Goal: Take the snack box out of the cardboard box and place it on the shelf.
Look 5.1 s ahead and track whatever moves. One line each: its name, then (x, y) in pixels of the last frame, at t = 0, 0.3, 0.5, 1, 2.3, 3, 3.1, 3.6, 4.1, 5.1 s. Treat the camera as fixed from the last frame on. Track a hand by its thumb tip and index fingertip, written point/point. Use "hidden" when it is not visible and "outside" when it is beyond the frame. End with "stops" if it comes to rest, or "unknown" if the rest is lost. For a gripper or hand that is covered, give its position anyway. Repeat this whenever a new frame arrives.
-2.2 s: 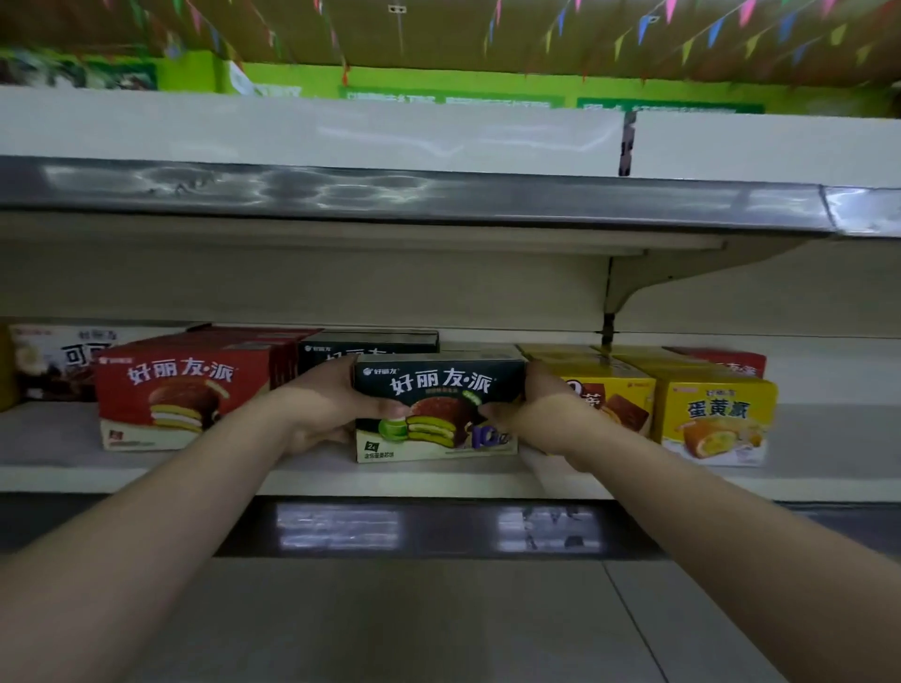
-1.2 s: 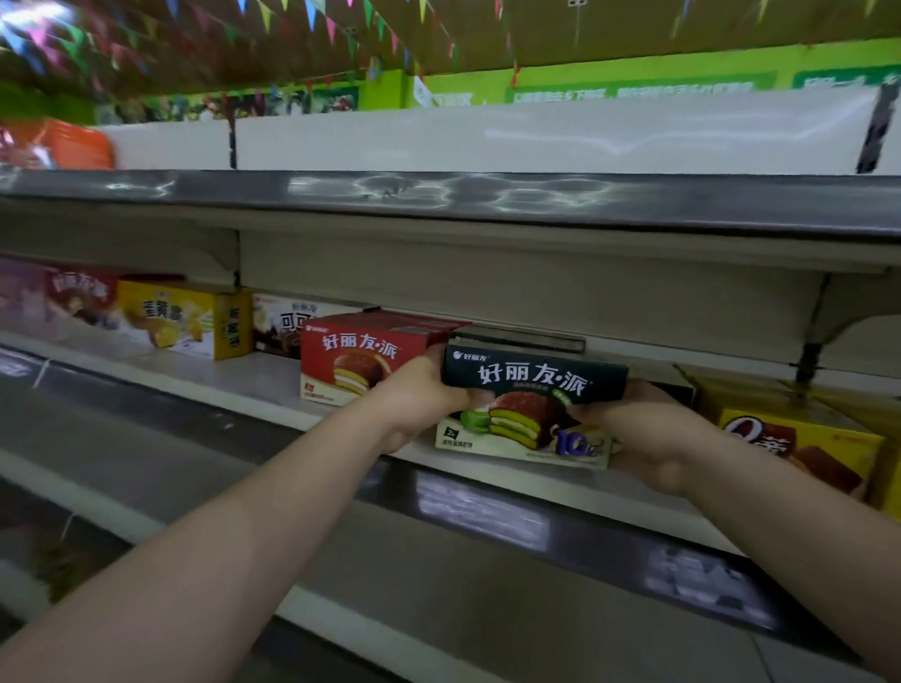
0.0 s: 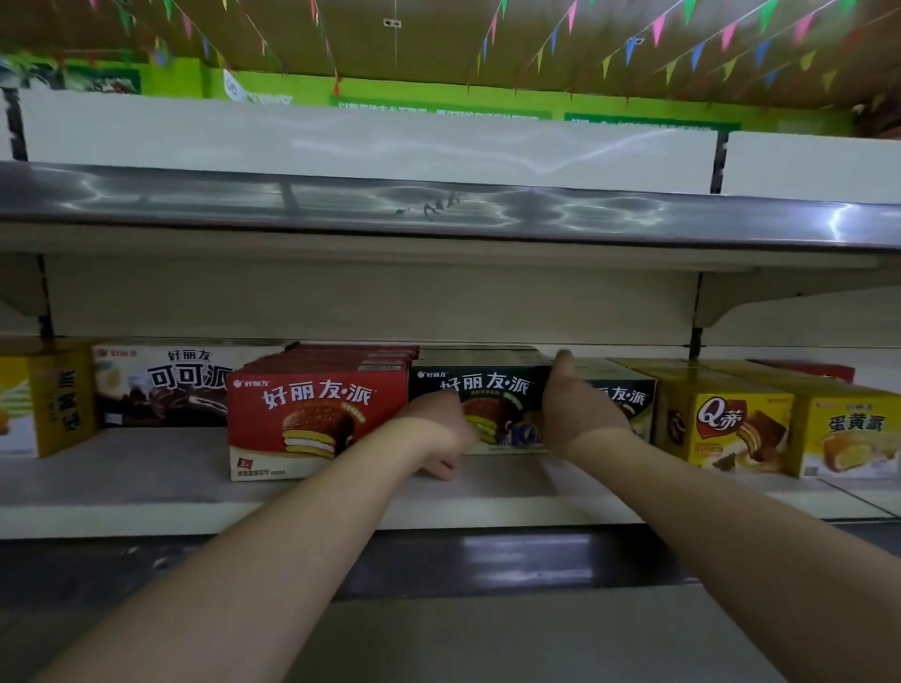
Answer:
left hand: (466, 430)/(469, 436) (471, 427)/(475, 430) (474, 430)/(480, 437) (206, 572)/(225, 586) unknown
right hand: (544, 411)/(563, 354) (549, 425)/(542, 349) (533, 417)/(537, 328) (255, 571)/(258, 542) outside outside outside outside outside outside

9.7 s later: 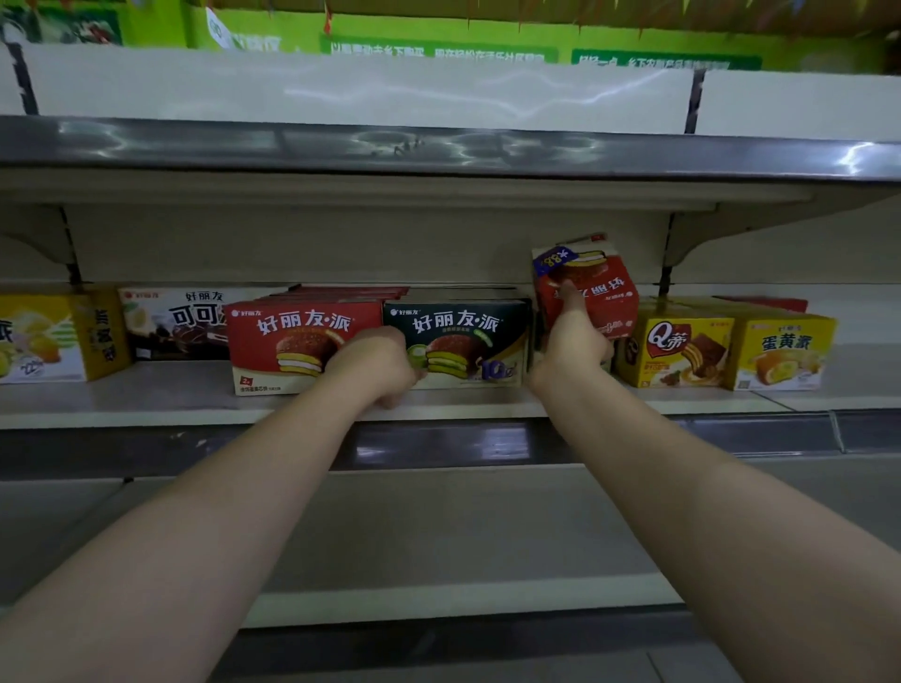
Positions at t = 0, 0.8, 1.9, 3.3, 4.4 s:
green Orion matcha pie box: (456, 342) (423, 339) stops
small red Orion choco pie box: (584, 292) (748, 549) outside (876, 342) outside
left hand: (428, 368)/(395, 384) (725, 588)/(638, 525) outside/(803, 618) (822, 352)/(803, 345) outside/(876, 375)
right hand: (558, 277)/(586, 329) (761, 556)/(752, 563) outside (879, 350)/(870, 311) (890, 311)/(891, 287)

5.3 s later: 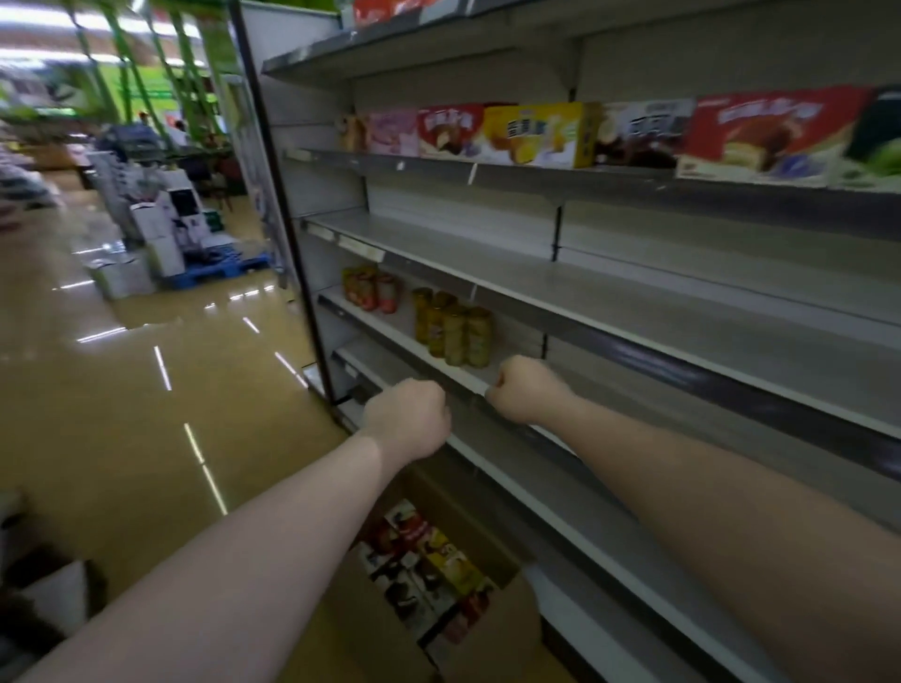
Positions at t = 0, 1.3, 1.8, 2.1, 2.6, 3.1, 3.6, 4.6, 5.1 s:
white and brown cocoa pie box: (405, 597) (405, 597) (405, 597) (401, 600) (399, 597) (400, 593) (410, 582) (404, 530) (411, 529)
left hand: (444, 402)/(435, 425) (390, 476)/(390, 482) (402, 553)/(401, 554) (392, 566)/(394, 566) (395, 568)/(396, 564) (397, 566)/(400, 564) (406, 560)/(421, 544) (394, 534)/(403, 519) (403, 532)/(407, 517)
right hand: (485, 390)/(497, 402) (413, 529)/(420, 538) (433, 579)/(439, 586) (422, 602)/(422, 607) (416, 602)/(419, 602) (414, 571)/(425, 602) (416, 564)/(433, 556) (448, 559)/(446, 573) (445, 562)/(445, 576)

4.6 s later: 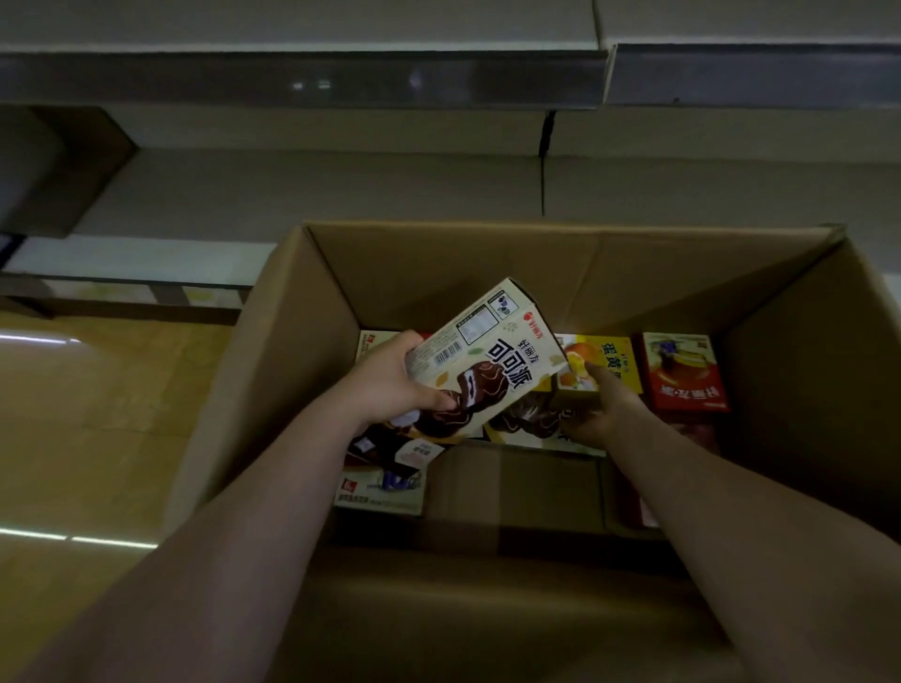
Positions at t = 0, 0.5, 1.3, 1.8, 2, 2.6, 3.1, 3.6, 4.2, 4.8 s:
white and brown cocoa pie box: (458, 380) (479, 359) hidden hidden hidden hidden hidden hidden hidden hidden
left hand: (456, 404)/(440, 359) (474, 384)/(444, 349) unknown
right hand: (572, 359)/(568, 385) (584, 366)/(592, 390) unknown

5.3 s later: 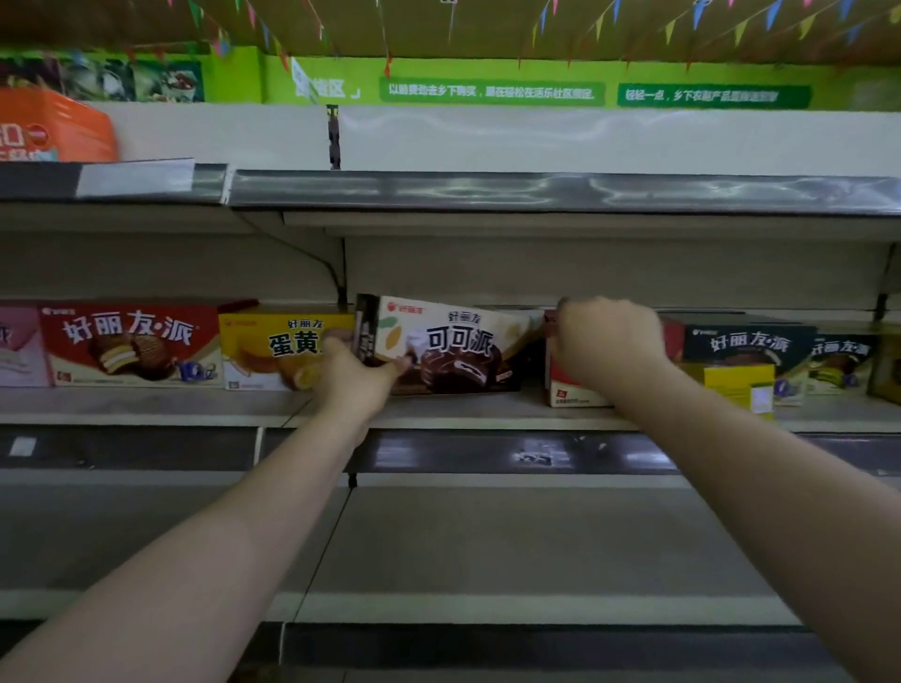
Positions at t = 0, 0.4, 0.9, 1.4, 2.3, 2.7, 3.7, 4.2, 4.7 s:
white and brown cocoa pie box: (450, 346) (443, 365) (469, 359) (480, 360) (485, 352) (475, 353) stops
left hand: (404, 352)/(354, 335) (422, 376)/(387, 363) (431, 371)/(396, 365) (432, 367)/(407, 364) (423, 331)/(426, 294) (424, 350)/(431, 305) (417, 339)/(424, 300) (454, 357)/(450, 301) (581, 372)/(588, 363)
right hand: (562, 323)/(569, 327) (466, 398)/(464, 312) (451, 376)/(459, 307) (460, 366)/(476, 303) (463, 344)/(476, 305) (478, 315)/(515, 292) (531, 307)/(526, 330) (521, 327)/(514, 337) (588, 333)/(580, 347)

